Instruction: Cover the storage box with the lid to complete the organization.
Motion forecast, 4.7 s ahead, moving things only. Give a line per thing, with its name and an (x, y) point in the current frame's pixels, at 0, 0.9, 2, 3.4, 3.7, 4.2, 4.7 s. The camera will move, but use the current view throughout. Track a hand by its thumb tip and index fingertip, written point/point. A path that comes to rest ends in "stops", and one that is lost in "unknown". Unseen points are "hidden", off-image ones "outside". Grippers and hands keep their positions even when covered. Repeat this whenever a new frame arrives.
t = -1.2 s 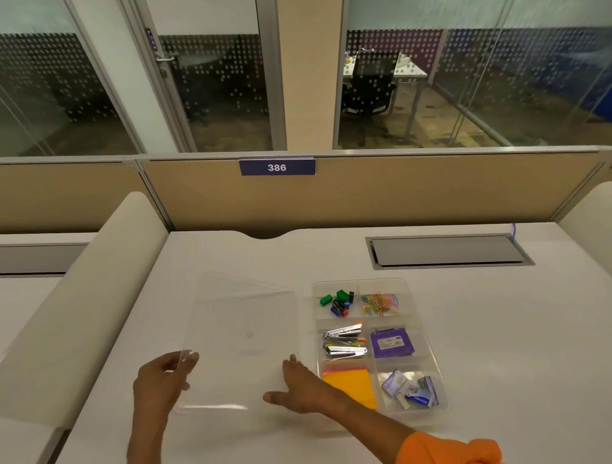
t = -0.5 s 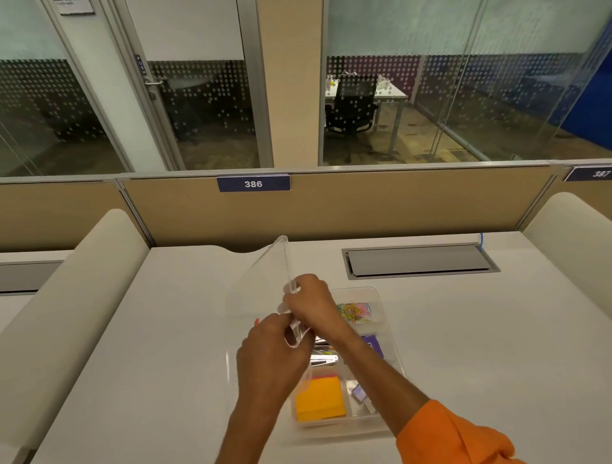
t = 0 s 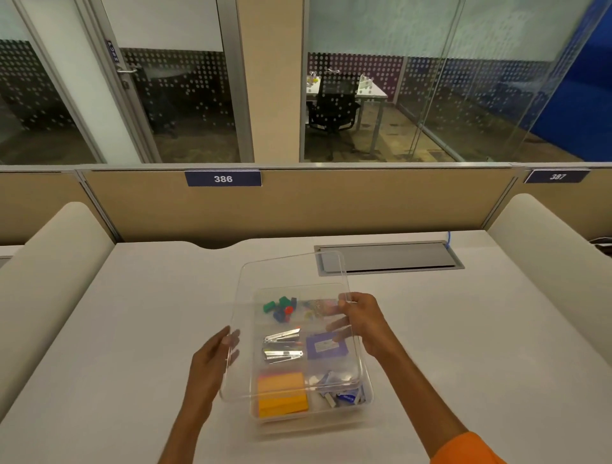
clear plastic lid: (290, 319) (305, 343) stops
left hand: (230, 341)/(230, 331) (251, 367)/(246, 350) (290, 298)/(278, 285) (298, 350)/(284, 324) (301, 370)/(284, 343) (305, 377)/(288, 345) (304, 376)/(289, 348)
right hand: (340, 301)/(335, 304) (355, 332)/(354, 332) (311, 301)/(322, 278) (316, 343)/(323, 316) (313, 372)/(325, 340) (311, 375)/(323, 338) (311, 379)/(323, 347)

